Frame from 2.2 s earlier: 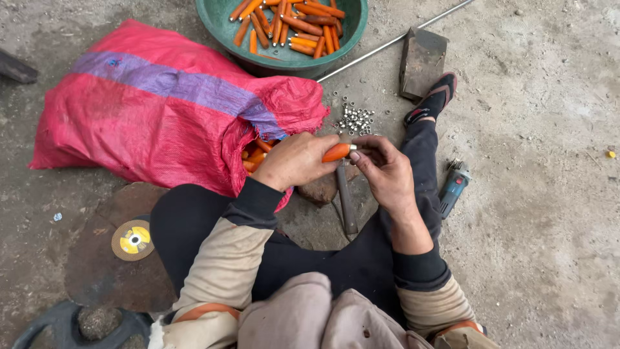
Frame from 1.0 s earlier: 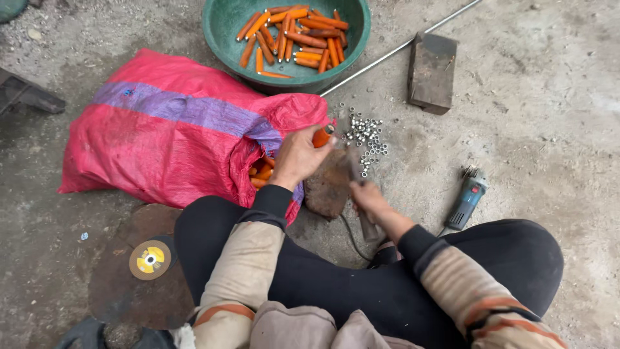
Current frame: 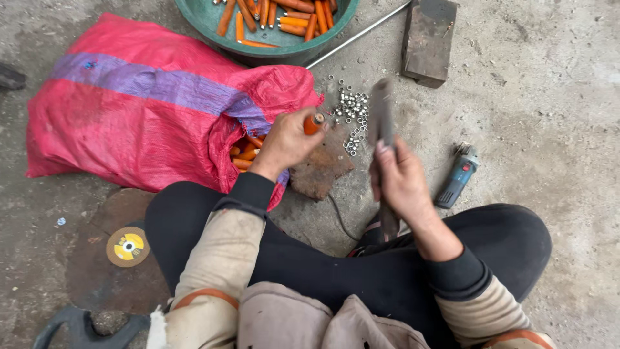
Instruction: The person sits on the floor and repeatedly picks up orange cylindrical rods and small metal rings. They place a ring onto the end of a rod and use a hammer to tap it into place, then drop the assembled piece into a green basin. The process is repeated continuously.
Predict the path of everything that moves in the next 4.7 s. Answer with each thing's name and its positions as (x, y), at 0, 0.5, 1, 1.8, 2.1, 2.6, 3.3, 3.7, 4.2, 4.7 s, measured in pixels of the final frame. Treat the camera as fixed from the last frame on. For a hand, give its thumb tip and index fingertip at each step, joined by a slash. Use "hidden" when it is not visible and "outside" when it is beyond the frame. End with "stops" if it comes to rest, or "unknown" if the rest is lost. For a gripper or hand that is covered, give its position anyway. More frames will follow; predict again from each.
orange cylindrical rod: (312, 124) (332, 132) hidden hidden (326, 143) (329, 127) (334, 134) stops
small metal ring: (318, 118) (335, 128) hidden hidden (336, 111) (330, 122) hidden hidden (342, 99) (338, 101)
claw hammer: (385, 155) (381, 147) (359, 146) (351, 154) (384, 152) (381, 148) (356, 145) (348, 152) (403, 152) (376, 140)
left hand: (326, 127)/(316, 124) (345, 134)/(344, 126) (346, 137)/(343, 129) (343, 142)/(342, 124) (345, 131)/(328, 122) (346, 129)/(338, 130) (341, 138)/(337, 131) (340, 139)/(339, 127) (347, 126)/(337, 115) (353, 136)/(346, 138)
right hand: (379, 147)/(373, 157) (366, 146)/(379, 153) (347, 149)/(366, 150) (344, 161)/(363, 159) (386, 129)/(381, 147) (367, 141)/(380, 149) (348, 147)/(364, 147) (338, 156)/(359, 154) (400, 127)/(395, 143) (365, 139)/(381, 147)

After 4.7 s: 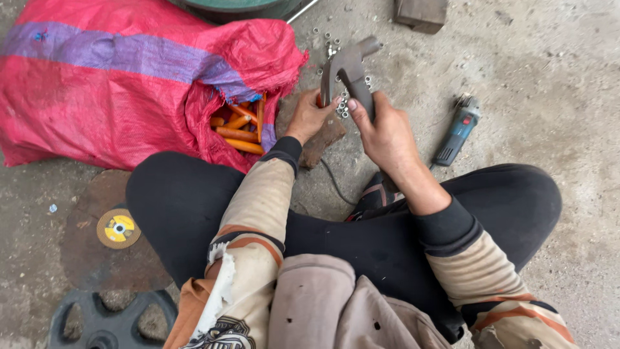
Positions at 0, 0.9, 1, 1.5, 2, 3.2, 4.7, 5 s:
orange cylindrical rod: (320, 100) (318, 103) (313, 105) (314, 89) (305, 48) hidden hidden hidden
small metal ring: (321, 62) (317, 66) (316, 66) (305, 42) hidden hidden hidden hidden
claw hammer: (363, 103) (358, 119) (371, 126) (329, 157) (326, 165) stops
orange cylindrical rod: hidden hidden hidden hidden hidden (259, 107) (326, 138) (327, 139)
left hand: (341, 100)/(333, 103) (333, 109)/(319, 91) (327, 99)/(312, 92) (306, 75)/(314, 70) (290, 28)/(295, 30) (266, 107)/(261, 97) (330, 154)/(327, 129) (333, 152)/(328, 130)
right hand: (351, 103)/(369, 110) (347, 114)/(358, 123) (362, 104)/(368, 122) (322, 136)/(335, 136) (347, 107)/(353, 117) (347, 109)/(352, 104) (357, 138)/(354, 124) (353, 136)/(350, 122)

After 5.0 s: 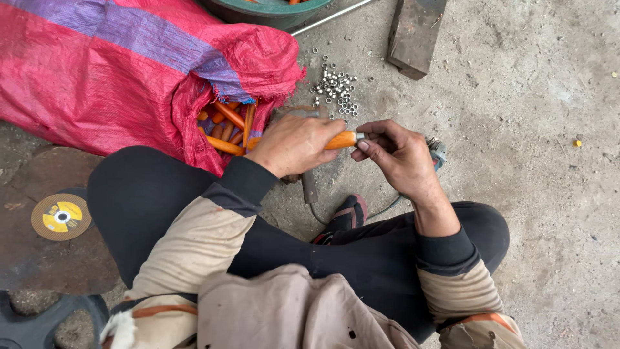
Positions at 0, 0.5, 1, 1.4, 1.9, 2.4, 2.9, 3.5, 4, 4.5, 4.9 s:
claw hammer: (308, 178) (302, 155) (364, 123) (334, 130) (335, 135) (337, 137) (335, 137) (337, 137) (369, 124) (374, 119) (344, 134)
orange cylindrical rod: (332, 142) (293, 85) (304, 110) hidden hidden hidden hidden hidden (312, 89) (314, 111) (318, 115)
small metal ring: (360, 137) (297, 73) (305, 104) hidden hidden hidden hidden hidden (316, 77) (316, 106) (319, 110)
left hand: (336, 156)/(336, 133) (312, 88)/(304, 82) (321, 109)/(315, 109) (324, 113)/(323, 106) (325, 115)/(323, 107) (326, 116)/(326, 105) (325, 115)/(322, 107) (321, 116)/(321, 99) (326, 93)/(317, 84) (328, 112)/(326, 113) (327, 119)/(323, 113)
right hand: (360, 144)/(358, 130) (297, 165)/(317, 146) (359, 125)/(363, 133) (329, 143)/(347, 145) (334, 146)/(350, 147) (335, 143)/(352, 146) (334, 148)/(353, 146) (331, 149)/(349, 152) (356, 135)/(367, 134) (360, 145)/(370, 145) (336, 148)/(354, 150)

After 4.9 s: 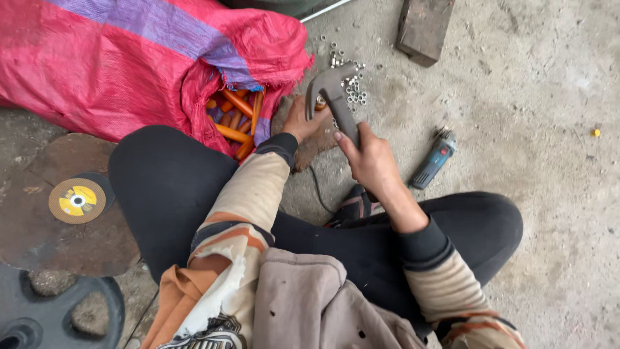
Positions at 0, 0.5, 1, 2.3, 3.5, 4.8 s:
claw hammer: (346, 123) (341, 129) (341, 130) (367, 122) (358, 109) (373, 129)
left hand: (329, 108)/(324, 103) (327, 107)/(327, 98) (325, 106)/(328, 88) (331, 103)/(328, 96) (328, 103)/(325, 100) (336, 104)/(327, 105)
right hand: (338, 135)/(356, 137) (334, 138)/(353, 139) (334, 137)/(354, 138) (355, 122)/(365, 132) (347, 128)/(363, 134) (362, 127)/(369, 139)

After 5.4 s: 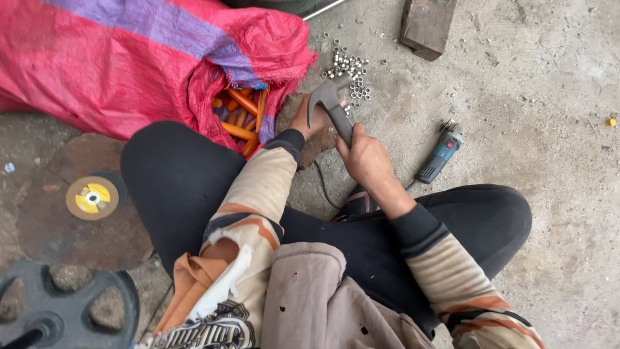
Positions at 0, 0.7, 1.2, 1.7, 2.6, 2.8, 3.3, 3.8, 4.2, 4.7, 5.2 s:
claw hammer: (340, 122) (347, 129) (404, 133) (389, 169) (427, 131) (433, 119) (406, 52) (381, 54) (388, 84) (397, 144) (383, 160)
orange cylindrical rod: hidden hidden (290, 75) (281, 79) (296, 80) (306, 82) (325, 83) (325, 85) (326, 87) (351, 78) (350, 84)
small metal ring: hidden hidden (279, 41) (264, 43) (292, 47) (303, 64) (330, 77) (330, 66) (331, 56) (359, 26) (347, 25)
left hand: (341, 108)/(335, 103) (333, 104)/(328, 91) (303, 54)/(293, 56) (289, 47)/(280, 50) (310, 60)/(303, 64) (325, 70)/(317, 72) (338, 87)/(337, 76) (341, 83)/(340, 71) (344, 74)/(331, 59) (359, 48)/(364, 50) (360, 43)/(363, 53)
right hand: (334, 140)/(354, 139) (338, 135)/(355, 140) (390, 102)/(389, 116) (377, 114)/(377, 125) (403, 114)/(400, 129) (402, 109)/(400, 124) (373, 100)/(384, 109) (360, 100)/(374, 107) (363, 102)/(370, 115) (375, 119)/(370, 137) (353, 146)/(358, 152)

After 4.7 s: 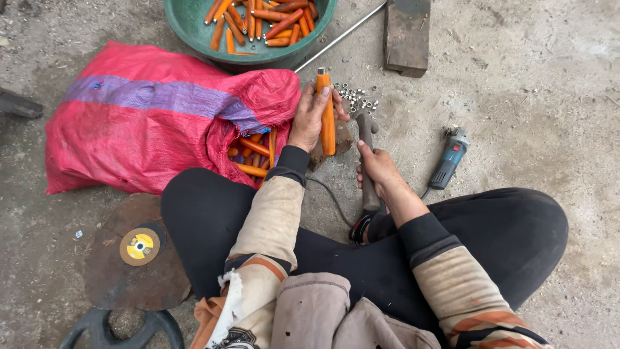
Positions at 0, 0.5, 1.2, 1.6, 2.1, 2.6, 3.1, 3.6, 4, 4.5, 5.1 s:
claw hammer: (368, 161) (363, 177) (320, 135) (309, 126) (309, 126) (309, 126) (309, 126) (309, 126) (309, 126) (309, 126) (320, 159)
orange cylindrical rod: (325, 112) (325, 118) (217, 26) hidden hidden hidden hidden hidden hidden hidden hidden
small metal ring: (322, 71) (309, 73) hidden hidden hidden hidden hidden hidden hidden hidden hidden
orange cylindrical rod: hidden hidden hidden hidden hidden (277, 132) (323, 134) (323, 136) (324, 143) (323, 149) (291, 122)
small metal ring: hidden hidden hidden hidden hidden (356, 104) (343, 120) (344, 126) (343, 133) (341, 137) (291, 118)
left hand: (326, 88)/(332, 87) (323, 84)/(330, 91) (223, 21)/(227, 28) (242, 162)/(236, 164) (230, 150)/(222, 136) (286, 136)/(282, 120) (328, 144)/(325, 126) (325, 148)/(322, 129) (323, 155)/(323, 135) (325, 160)/(324, 144) (308, 114)/(299, 121)
right hand: (359, 142)/(360, 157) (347, 168)/(354, 173) (321, 149)/(330, 145) (358, 124)/(360, 121) (374, 130)/(372, 123) (357, 112)/(360, 100) (343, 129)/(344, 113) (344, 136)/(346, 120) (345, 140)/(347, 128) (342, 145)/(340, 132) (318, 176)/(332, 162)

